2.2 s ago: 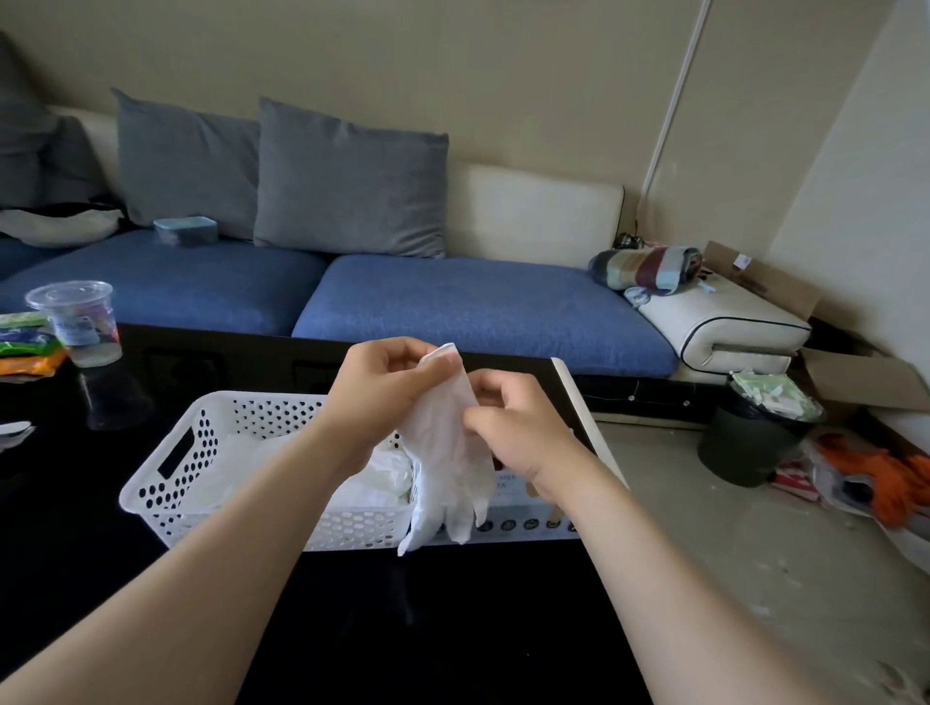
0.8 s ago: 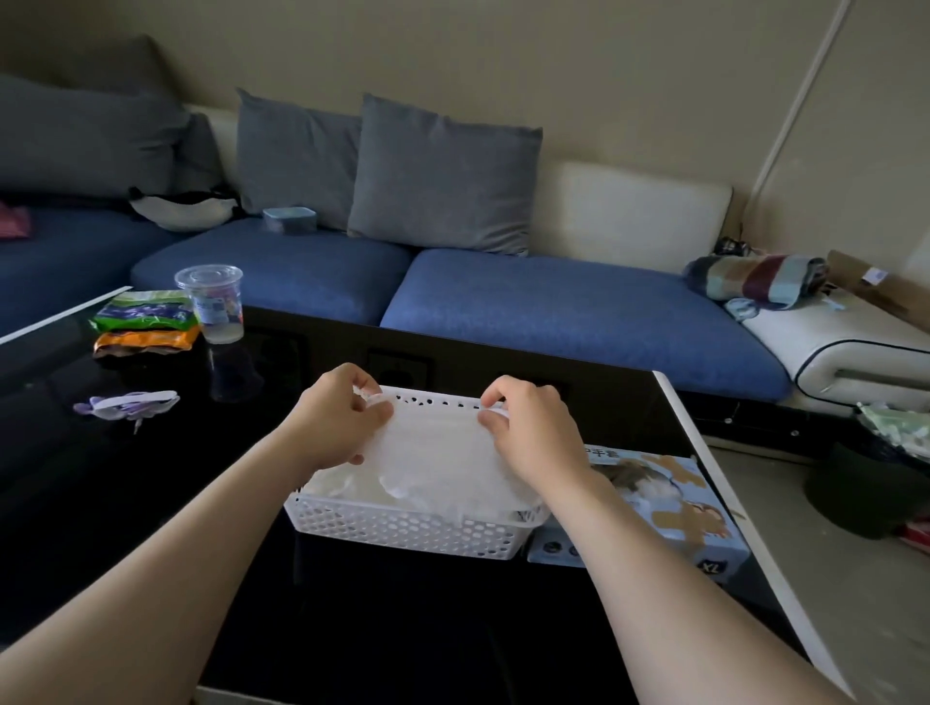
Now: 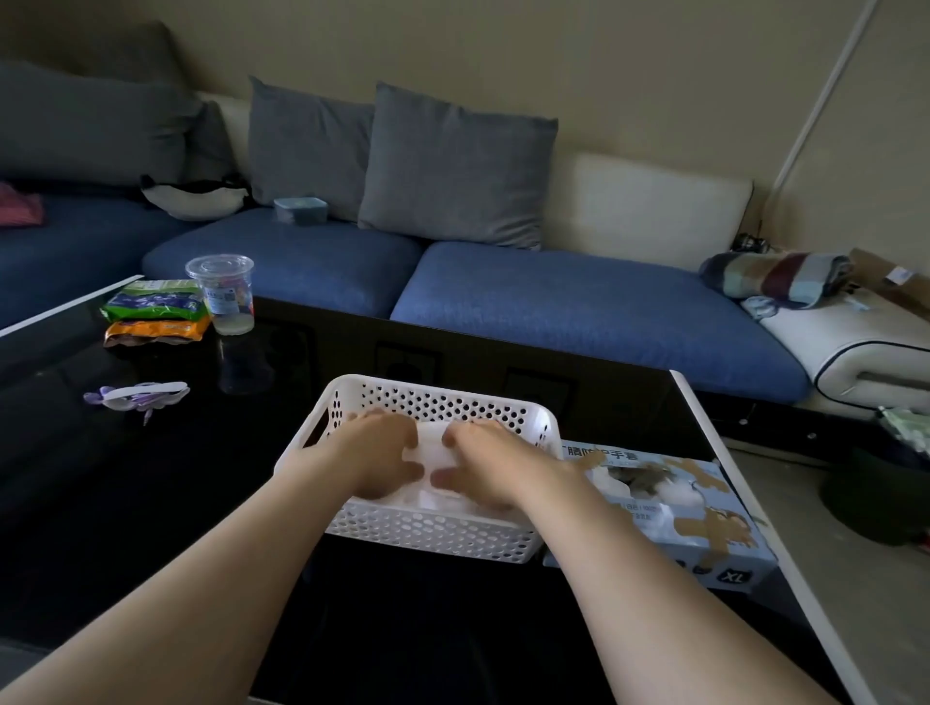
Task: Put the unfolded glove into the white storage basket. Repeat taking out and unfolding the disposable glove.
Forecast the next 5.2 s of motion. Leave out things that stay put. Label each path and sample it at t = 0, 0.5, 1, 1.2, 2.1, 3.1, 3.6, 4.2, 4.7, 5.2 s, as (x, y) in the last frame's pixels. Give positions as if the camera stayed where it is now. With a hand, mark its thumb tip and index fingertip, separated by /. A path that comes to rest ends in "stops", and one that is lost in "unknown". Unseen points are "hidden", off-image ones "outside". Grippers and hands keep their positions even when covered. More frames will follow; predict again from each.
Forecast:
white disposable glove: (433, 465) (492, 478) stops
white disposable glove: hidden hidden hidden hidden (636, 468) (656, 472) (666, 482) (676, 473) (703, 460) (688, 482)
left hand: (422, 461)/(417, 439) (453, 426)/(449, 419) (619, 505)/(601, 451) (634, 520)/(616, 448) (641, 528)/(612, 449) (637, 454)/(629, 464) (676, 526)/(657, 482) (664, 522)/(676, 452) (663, 525)/(683, 444) (660, 523)/(655, 434)
right hand: (433, 475)/(447, 451) (519, 426)/(501, 425) (700, 485)/(707, 469) (693, 482)/(692, 465) (655, 430)/(653, 439) (697, 455)/(679, 435) (703, 454)/(686, 468) (706, 423)/(706, 464) (757, 412)/(736, 434) (700, 406)/(681, 436)

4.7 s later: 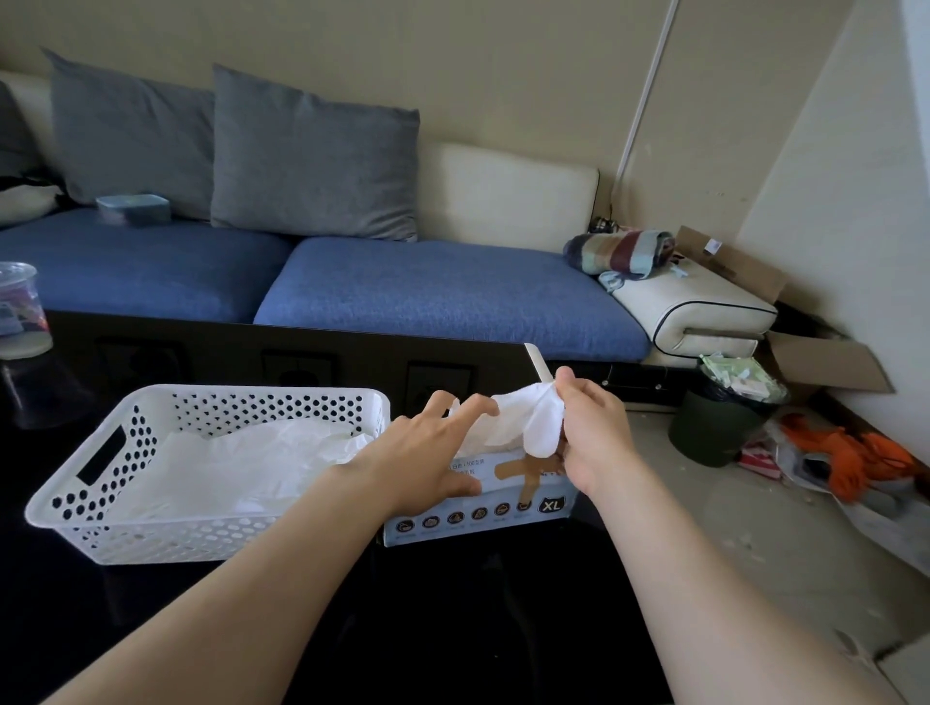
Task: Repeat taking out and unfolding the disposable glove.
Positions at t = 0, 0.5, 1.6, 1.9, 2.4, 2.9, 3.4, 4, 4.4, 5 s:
white disposable glove: (520, 419) (490, 441) (472, 421) (477, 455) (475, 469) (469, 399) (392, 369) (299, 398) (234, 452) (235, 468)
white disposable glove: hidden hidden hidden hidden hidden hidden (476, 446) (463, 463) (438, 469) (438, 469)
left hand: (483, 483)/(496, 407) (480, 482)/(475, 401) (510, 452)/(483, 380) (442, 409)/(448, 416) (480, 430)/(471, 413) (440, 359)/(444, 369) (351, 306)/(362, 314) (310, 329)/(329, 327) (339, 347)/(351, 362) (341, 368)/(374, 386)
right hand: (558, 369)/(544, 391) (497, 369)/(483, 399) (508, 350)/(492, 372) (521, 394)/(496, 364) (492, 399)/(482, 398) (471, 437)/(499, 380) (493, 452)/(487, 443) (465, 403)/(482, 352) (396, 363)/(421, 405) (359, 366)/(332, 373)

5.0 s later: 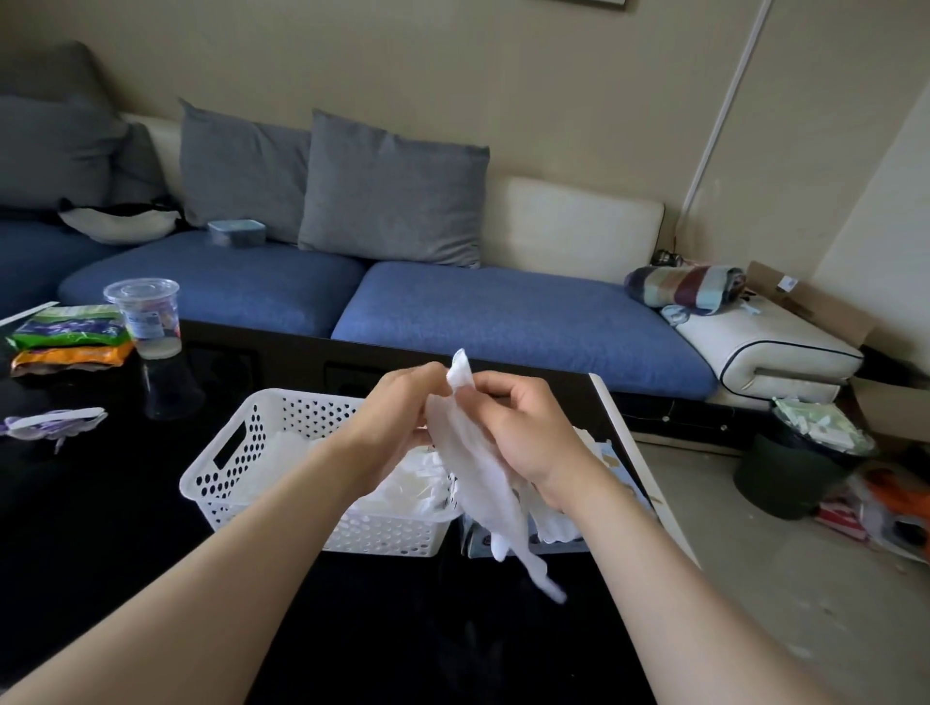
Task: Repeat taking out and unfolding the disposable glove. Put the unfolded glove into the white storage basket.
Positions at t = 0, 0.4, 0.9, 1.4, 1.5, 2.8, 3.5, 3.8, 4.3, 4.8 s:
white disposable glove: (472, 462) (445, 457) (384, 467) (325, 458) (315, 455) (382, 472) (382, 472) (382, 472) (382, 472) hidden
white disposable glove: (552, 509) (552, 509) (552, 509) (552, 509) (552, 509) (552, 509) (556, 478) (556, 468) (554, 460) (509, 436)
left hand: (446, 388)/(471, 406) (443, 374)/(436, 384) (383, 389)/(375, 403) (312, 418)/(295, 400) (293, 416)/(282, 398) (407, 448)/(388, 463) (518, 504)/(455, 478) (504, 515)/(466, 454) (497, 422)/(507, 430) (434, 372)/(447, 377)
right hand: (463, 387)/(440, 392) (467, 429)/(471, 446) (448, 429)/(449, 434) (425, 417)/(409, 405) (420, 416)/(406, 400) (430, 407)/(427, 425) (577, 427)/(563, 440) (557, 399)/(552, 421) (539, 378)/(543, 379) (555, 438)/(543, 441)

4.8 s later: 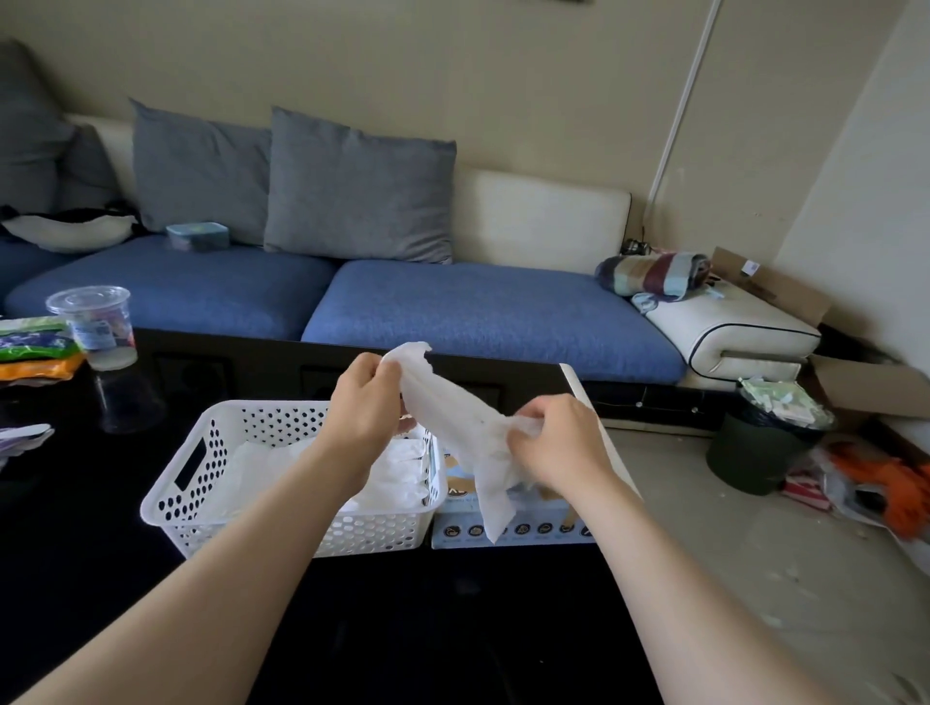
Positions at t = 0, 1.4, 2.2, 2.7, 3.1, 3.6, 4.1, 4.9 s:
white disposable glove: (462, 429) (390, 466) (329, 462) (311, 474) (331, 480) (333, 481) (286, 470) (286, 470)
white disposable glove: hidden hidden (518, 455) (518, 455) (518, 455) (518, 455) (500, 500) (500, 431)
left hand: (392, 369)/(407, 374) (377, 372)/(387, 423) (244, 433)/(266, 415) (229, 471)/(252, 461) (313, 499)/(315, 457) (303, 499)/(306, 463) (405, 446)/(403, 454) (503, 458)/(469, 422)
right hand: (519, 429)/(508, 432) (393, 400)/(386, 409) (370, 420)/(378, 427) (344, 425)/(352, 411) (361, 509)/(336, 453) (347, 509)/(336, 448) (479, 437)/(467, 409) (508, 375)/(507, 360)

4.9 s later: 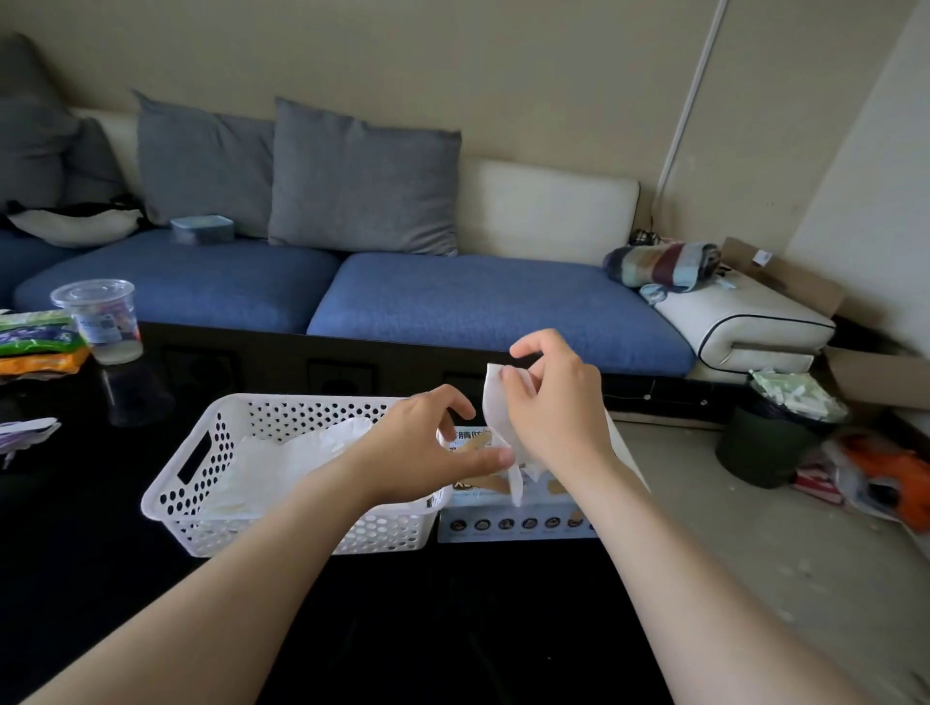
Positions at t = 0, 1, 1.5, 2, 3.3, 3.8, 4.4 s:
white disposable glove: (507, 424) (437, 417) (448, 456) (449, 451) (380, 472) (324, 469) (316, 482)
left hand: (511, 452)/(476, 415) (445, 359)/(438, 365) (453, 413)/(458, 374) (422, 382)/(437, 401) (341, 394)/(328, 430) (264, 416)/(257, 424) (262, 434)/(276, 410)
right hand: (515, 367)/(514, 352) (481, 351)/(474, 365) (444, 355)/(453, 395) (458, 394)/(447, 410) (413, 418)/(428, 434) (348, 419)/(380, 416) (308, 446)/(332, 426)

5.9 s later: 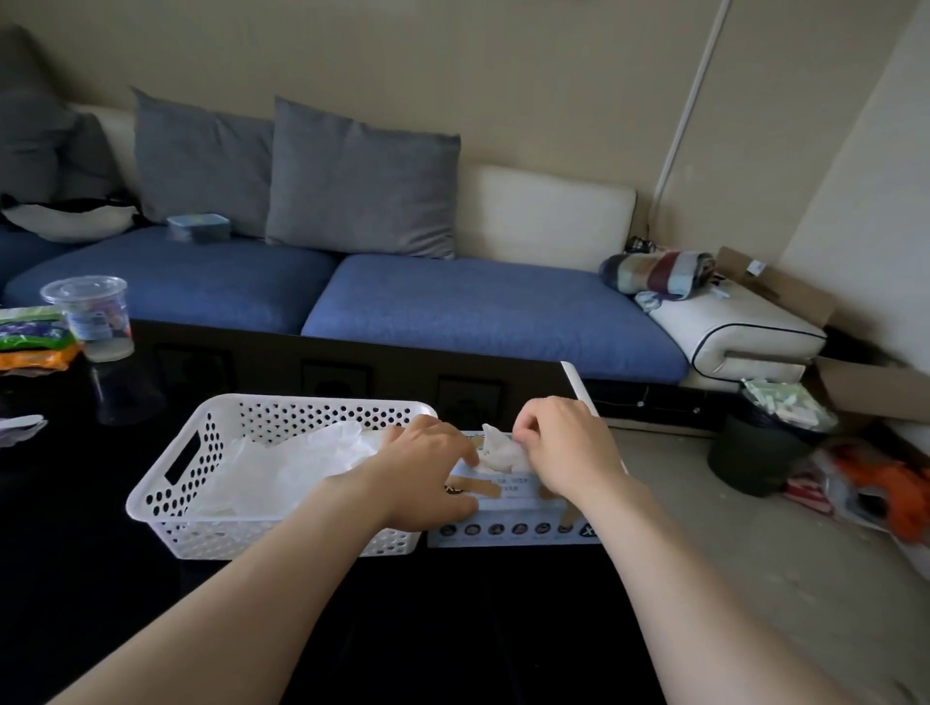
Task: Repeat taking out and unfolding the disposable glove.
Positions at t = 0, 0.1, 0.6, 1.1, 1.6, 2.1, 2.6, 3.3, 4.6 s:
white disposable glove: (503, 449) (504, 449) (508, 443) (507, 451) (533, 457) (507, 413) (451, 430) (452, 420) (458, 469)
left hand: (476, 496)/(479, 459) (474, 498)/(479, 459) (470, 503)/(477, 469) (509, 482)/(480, 449) (520, 432)/(508, 444) (476, 360)/(473, 382) (447, 351)/(450, 387) (441, 363)/(433, 383) (467, 395)/(471, 417)
right hand: (535, 431)/(523, 448) (534, 424)/(526, 437) (534, 389)/(554, 431) (502, 406)/(498, 411) (561, 418)/(533, 396) (503, 477)/(527, 437) (480, 416)/(494, 370) (491, 390)/(488, 408) (467, 419)/(477, 361)

